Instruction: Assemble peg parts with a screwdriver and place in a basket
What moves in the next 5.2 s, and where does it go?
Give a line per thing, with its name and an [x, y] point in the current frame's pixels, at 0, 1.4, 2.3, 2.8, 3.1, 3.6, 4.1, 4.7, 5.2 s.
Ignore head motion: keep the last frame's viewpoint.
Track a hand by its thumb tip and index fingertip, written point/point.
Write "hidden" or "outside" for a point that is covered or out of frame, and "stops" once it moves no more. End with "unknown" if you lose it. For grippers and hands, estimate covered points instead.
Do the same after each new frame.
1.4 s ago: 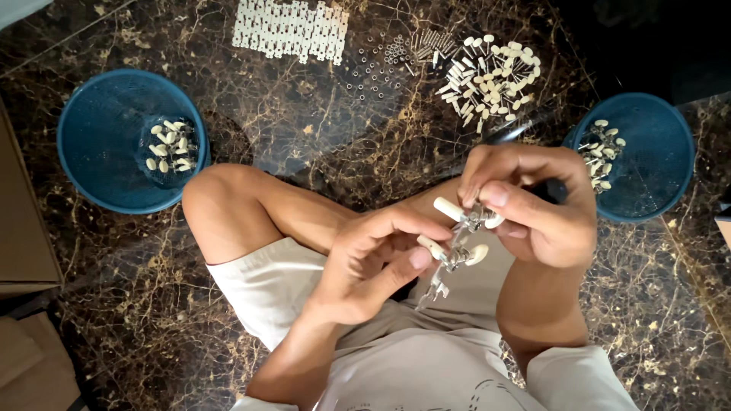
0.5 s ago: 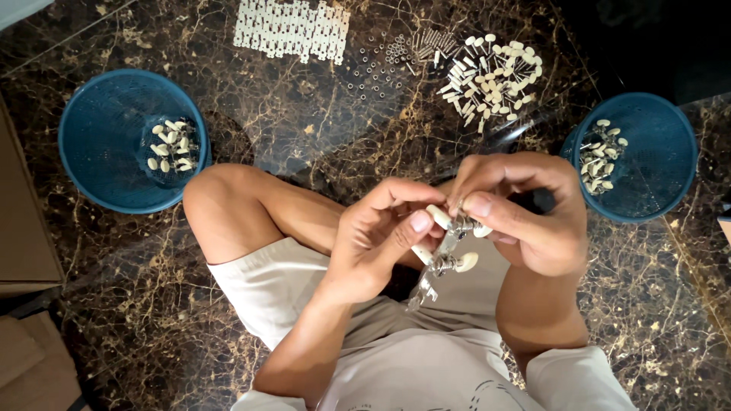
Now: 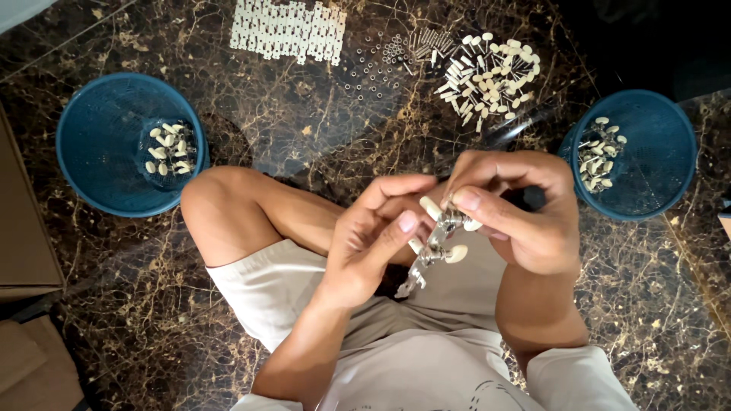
metal tuner plate with cream pegs: [431, 249] [361, 204] [361, 207] [378, 211] [398, 201] [403, 206] [397, 201] [366, 202] [337, 222]
black-handled screwdriver: [525, 199] hidden [432, 162] stops
small white string post: [434, 56] [434, 56] [437, 59] [442, 77] [468, 154] [487, 347] [452, 246] [420, 114] [408, 118]
left hand: [411, 219]/[428, 181] [359, 212]/[368, 202] [359, 226]/[362, 207] [375, 228]/[381, 214] [395, 230]/[402, 202] [399, 230]/[415, 194] [397, 224]/[406, 197] [359, 216]/[368, 199] [326, 234]/[337, 216]
right hand: [459, 196]/[449, 205] [409, 137]/[408, 120] [445, 72]/[435, 59] [435, 81]/[431, 78] [450, 177]/[447, 165] [445, 242]/[446, 224] [443, 211]/[446, 207] [421, 113]/[420, 120] [516, 80]/[507, 78]

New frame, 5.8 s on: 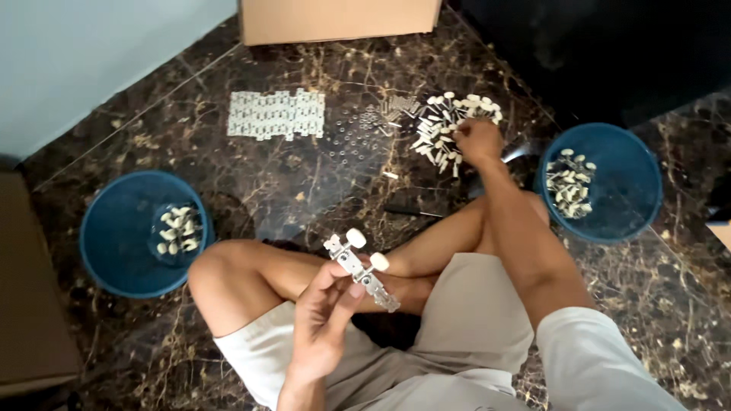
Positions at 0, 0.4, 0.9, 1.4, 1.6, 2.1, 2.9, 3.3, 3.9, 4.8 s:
metal tuner plate with cream pegs: [361, 274] [351, 264] [370, 261] [377, 270] [377, 270] [391, 272] [379, 267] [384, 276] [372, 280] [380, 281]
cream-knobbed worm peg: hidden [463, 147] [413, 295] [410, 297] [408, 298] [415, 301] [411, 290] [416, 309] [404, 313] [394, 324]
left hand: [359, 286]/[363, 275] [353, 286]/[356, 257] [373, 289]/[373, 259] [379, 303]/[367, 269] [377, 303]/[368, 268] [386, 300]/[389, 268] [383, 297]/[376, 268] [389, 328]/[375, 276] [390, 336]/[372, 276] [391, 339]/[375, 280]
right hand: [455, 133]/[458, 129] [465, 144]/[464, 143] [415, 308]/[424, 290] [412, 309]/[417, 284] [411, 306]/[414, 280] [412, 312]/[425, 289] [411, 290]/[424, 274] [418, 318]/[429, 316] [410, 325]/[401, 291] [406, 325]/[393, 308]

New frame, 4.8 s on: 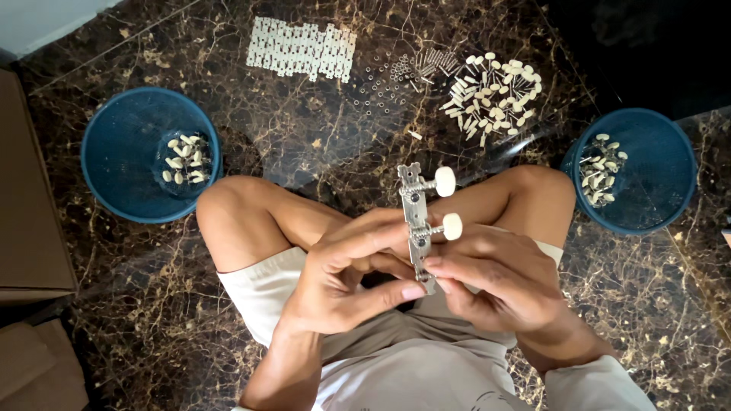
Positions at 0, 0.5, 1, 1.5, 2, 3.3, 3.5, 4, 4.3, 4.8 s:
metal tuner plate with cream pegs: [417, 228] [419, 225] [422, 234] [419, 225] [414, 218] [409, 225] [411, 228] [413, 228] [410, 228] [348, 230]
cream-knobbed worm peg: [427, 274] [430, 272] [439, 281] [443, 265] [440, 258] [436, 266] [437, 268] [439, 266] [437, 267] [382, 267]
left hand: [417, 290]/[414, 225] [419, 287]/[413, 225] [420, 294]/[421, 236] [418, 283]/[415, 223] [413, 276]/[406, 217] [408, 282]/[400, 224] [411, 282]/[407, 223] [411, 283]/[415, 223] [408, 283]/[412, 225] [357, 286]/[357, 228]
right hand: [440, 276]/[429, 257] [430, 279]/[434, 255] [430, 286]/[442, 259] [455, 263]/[452, 247] [453, 256]/[451, 242] [453, 274]/[451, 261] [452, 281]/[457, 265] [444, 281]/[455, 273] [445, 280]/[450, 270] [435, 136]/[432, 131]

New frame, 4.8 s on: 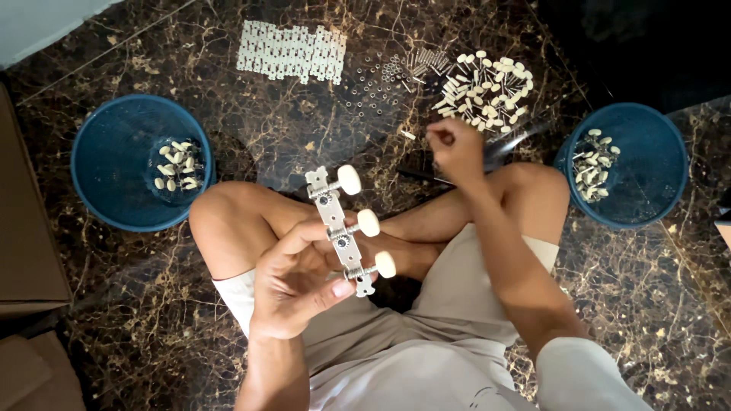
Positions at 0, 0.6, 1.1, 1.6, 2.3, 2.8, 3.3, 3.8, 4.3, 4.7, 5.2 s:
metal tuner plate with cream pegs: [339, 232] [340, 217] [365, 211] [370, 212] [376, 205] [376, 207] [364, 208] [358, 208] [369, 204] [364, 203] [347, 212]
small white string post: [408, 135] [395, 142] hidden hidden hidden hidden hidden hidden hidden hidden hidden
cream-knobbed worm peg: [373, 268] [376, 240] [398, 236] [402, 238] [409, 228] [407, 231] [394, 226] [390, 223] [396, 225] [390, 226] [373, 237]
left hand: [350, 288]/[348, 230] [359, 268]/[345, 209] [384, 260]/[371, 198] [384, 261]/[372, 204] [375, 245]/[365, 194] [381, 233]/[389, 229] [370, 226]/[373, 236] [368, 224]/[370, 234] [370, 222]/[377, 230] [369, 219]/[371, 222] [356, 227]/[356, 233]
right hand: [427, 134]/[425, 130] [401, 147]/[402, 142] [391, 246]/[398, 234] [387, 248]/[398, 236] [401, 247]/[403, 235] [401, 246]/[405, 222] [395, 244]/[408, 203] [396, 241]/[408, 200] [390, 241]/[392, 242] [401, 240]/[395, 244] [389, 126]/[390, 120]

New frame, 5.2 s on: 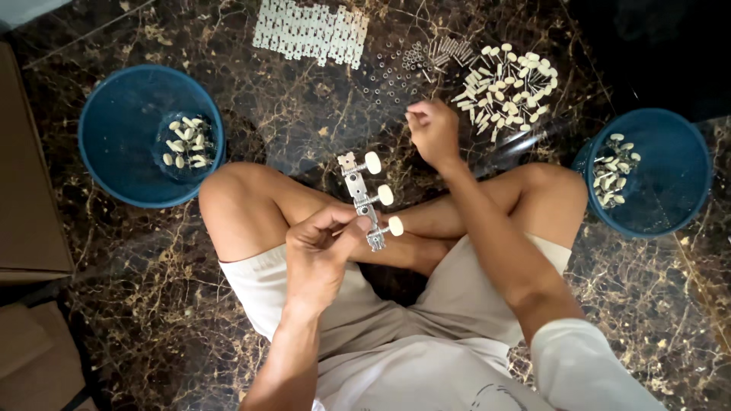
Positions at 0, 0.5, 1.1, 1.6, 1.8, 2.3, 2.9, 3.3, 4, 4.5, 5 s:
metal tuner plate with cream pegs: [362, 202] [358, 206] [357, 206] [359, 206] [356, 206] [404, 211] [412, 216] [411, 214] [448, 218] [448, 222] [449, 227]
cream-knobbed worm peg: [387, 229] [383, 233] [382, 233] [385, 233] [383, 230] [431, 242] [440, 247] [438, 247] [476, 259] [476, 266] [477, 268]
small metal gear: hidden hidden hidden [412, 131] [417, 129] [419, 165] [425, 262] [422, 262] [458, 273] [457, 281] [459, 284]
left hand: [369, 217]/[370, 224] [364, 222]/[362, 228] [363, 224]/[362, 230] [365, 224]/[363, 230] [363, 223]/[360, 230] [409, 234]/[409, 235] [416, 244]/[415, 250] [414, 243]/[413, 249] [450, 247]/[455, 250] [447, 253]/[444, 263] [450, 257]/[444, 264]
right hand: [404, 115]/[406, 110] [397, 112]/[401, 106] [407, 142]/[409, 124] [407, 137]/[407, 125] [414, 133]/[418, 119] [444, 265]/[456, 267] [430, 262]/[431, 264] [439, 263]/[426, 262] [456, 275]/[471, 265] [481, 282]/[482, 275] [454, 284]/[477, 289]

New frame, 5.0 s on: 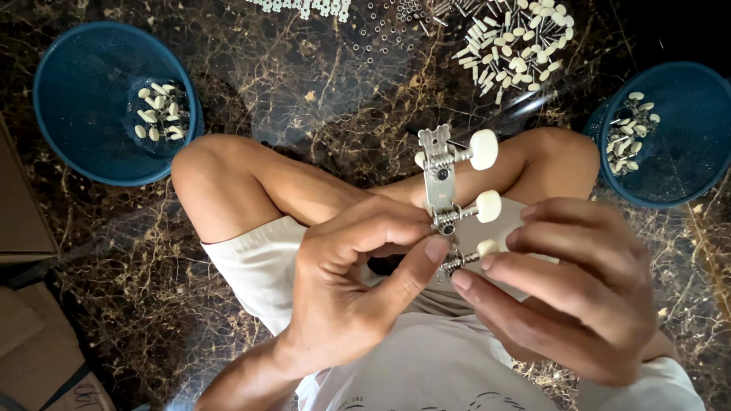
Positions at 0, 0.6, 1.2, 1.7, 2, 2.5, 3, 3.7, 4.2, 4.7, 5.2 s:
metal tuner plate with cream pegs: [442, 208] [443, 202] [444, 214] [440, 216] [435, 215] [440, 216] [441, 215] [437, 215] [347, 200] [351, 199] [385, 197]
cream-knobbed worm peg: [474, 255] [475, 250] [473, 264] [471, 265] [469, 265] [472, 259] [475, 259] [469, 256] [380, 232] [386, 234] [420, 236]
small metal gear: [452, 272] [452, 268] [449, 278] [449, 280] [447, 277] [450, 275] [450, 273] [450, 270] [366, 248] [371, 250] [402, 252]
left hand: [442, 242]/[435, 251] [442, 236]/[439, 244] [443, 248]/[437, 260] [439, 246]/[440, 255] [436, 249]/[429, 261] [443, 248]/[436, 263] [446, 249]/[439, 262] [442, 245]/[432, 265] [352, 222]/[350, 240] [355, 224]/[357, 235] [388, 227]/[390, 234]
right hand: [447, 270]/[473, 276] [458, 276]/[460, 264] [440, 273]/[472, 286] [468, 296]/[474, 285] [511, 280]/[498, 285] [458, 283]/[439, 282] [455, 277]/[450, 290] [468, 274]/[457, 292] [426, 124]/[425, 121] [409, 97]/[407, 94] [449, 132]/[455, 129]

